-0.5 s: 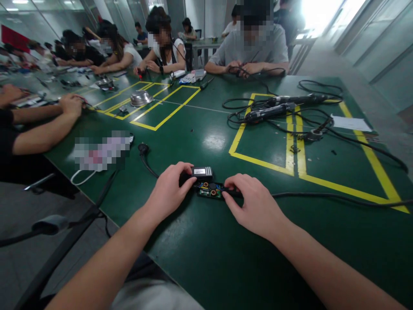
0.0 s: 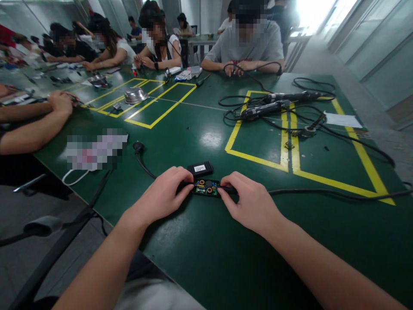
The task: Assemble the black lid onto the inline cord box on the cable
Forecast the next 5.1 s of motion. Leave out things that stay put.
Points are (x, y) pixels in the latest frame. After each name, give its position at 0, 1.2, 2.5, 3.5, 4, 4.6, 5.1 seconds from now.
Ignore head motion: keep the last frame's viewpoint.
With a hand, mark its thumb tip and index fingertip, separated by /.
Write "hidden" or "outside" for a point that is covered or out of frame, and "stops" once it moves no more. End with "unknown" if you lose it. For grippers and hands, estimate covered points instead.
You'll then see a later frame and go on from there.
black lid with white label: (200, 170) (200, 170) (187, 168) (211, 185) (210, 184) (209, 184) (193, 169)
left hand: (191, 186)/(191, 187) (185, 186)/(188, 187) (185, 170)/(188, 165) (204, 193)/(215, 185) (203, 192)/(214, 183) (204, 192)/(213, 183) (188, 176)/(190, 171)
right hand: (221, 189)/(219, 188) (226, 184)/(224, 190) (222, 187)/(217, 187) (214, 193)/(213, 182) (212, 191)/(213, 181) (212, 191)/(213, 181) (217, 190)/(216, 185)

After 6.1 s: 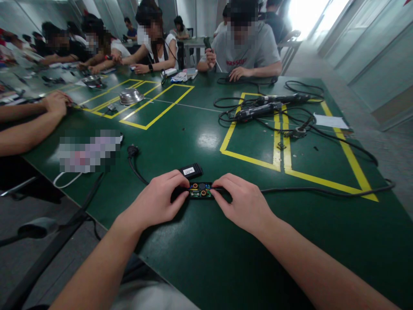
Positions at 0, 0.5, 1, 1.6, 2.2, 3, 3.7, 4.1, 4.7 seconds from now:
black lid with white label: (190, 171) (190, 171) (190, 171) (182, 171) (204, 187) (202, 188) (189, 174) stops
left hand: (185, 192)/(187, 193) (185, 188)/(189, 191) (183, 188)/(189, 193) (180, 176)/(181, 173) (198, 195)/(206, 189) (198, 195)/(205, 191) (184, 179)/(185, 181) (185, 191)/(183, 194) (187, 190)/(187, 193)
right hand: (214, 190)/(211, 190) (214, 188)/(212, 192) (215, 188)/(214, 194) (217, 187)/(212, 187) (210, 196)/(208, 183) (206, 195)/(206, 185) (214, 191)/(212, 193) stops

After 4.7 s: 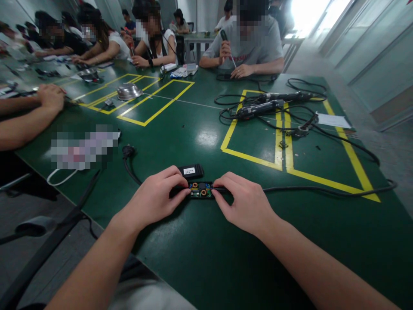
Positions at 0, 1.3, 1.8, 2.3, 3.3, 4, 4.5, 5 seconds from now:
black lid with white label: (190, 171) (191, 172) (183, 169) (204, 187) (185, 170) stops
left hand: (187, 189)/(187, 191) (182, 183)/(192, 181) (182, 175)/(187, 169) (197, 193)/(206, 188) (180, 175)/(180, 174) (185, 187)/(185, 190) stops

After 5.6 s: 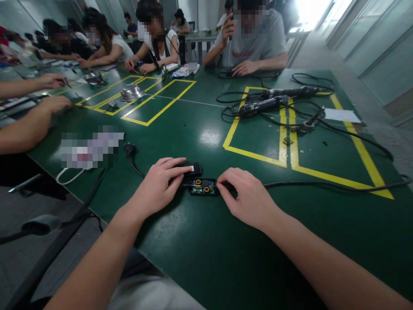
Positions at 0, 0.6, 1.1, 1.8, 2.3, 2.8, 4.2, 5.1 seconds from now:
black lid with white label: (190, 170) (203, 185) (203, 187) (190, 172) (192, 170) (192, 170) (192, 170) (195, 180)
left hand: (183, 174)/(193, 170) (199, 191)/(206, 184) (199, 192)/(207, 184) (182, 177)/(184, 177) (185, 188)/(188, 188) (183, 189)/(187, 193) (182, 184)/(193, 178) (187, 186)/(194, 178)
right hand: (220, 185)/(218, 190) (215, 197)/(210, 177) (211, 194)/(209, 184) (217, 189)/(214, 191) (216, 190)/(215, 191) (220, 188)/(216, 191) (222, 188)/(218, 195) (213, 200)/(210, 170)

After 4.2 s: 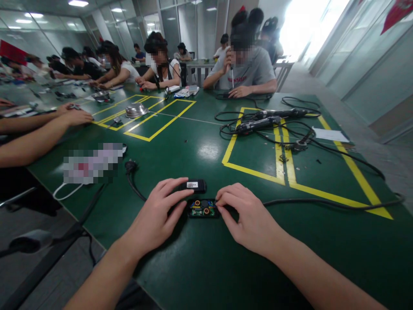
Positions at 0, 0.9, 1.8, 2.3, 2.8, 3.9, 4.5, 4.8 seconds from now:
black lid with white label: (193, 186) (195, 197) (202, 204) (189, 188) (194, 188) (194, 188) (183, 186) (205, 204)
left hand: (182, 201)/(193, 194) (187, 203)/(194, 194) (194, 212)/(201, 192) (182, 195)/(180, 197) (182, 206)/(186, 204) (183, 205)/(190, 205) (180, 194)/(180, 185) (197, 213)/(206, 204)
right hand: (222, 205)/(219, 213) (214, 218)/(210, 186) (210, 213)/(208, 202) (218, 208)/(217, 207) (218, 206)/(216, 207) (221, 203)/(221, 210) (226, 211)/(218, 201) (214, 215)/(209, 198)

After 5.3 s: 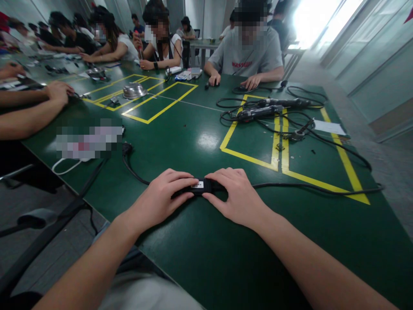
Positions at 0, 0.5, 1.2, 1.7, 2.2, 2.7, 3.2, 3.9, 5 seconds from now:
black lid with white label: (199, 185) (194, 180) (196, 181) (196, 183) (195, 183) (183, 171) (183, 171) (175, 170) (177, 167)
left hand: (192, 192)/(200, 183) (186, 185)/(190, 175) (187, 186)/(193, 179) (187, 188)/(192, 181) (186, 188)/(189, 179) (175, 174)/(176, 173) (178, 183)/(182, 186) (173, 174)/(174, 173) (177, 184)/(180, 190)
right hand: (205, 193)/(204, 183) (208, 191)/(207, 184) (203, 194)/(209, 190) (203, 195)/(209, 191) (203, 195)/(208, 191) (209, 189)/(206, 186) (211, 187)/(208, 192) (210, 189)/(207, 188) (217, 187)/(212, 191)

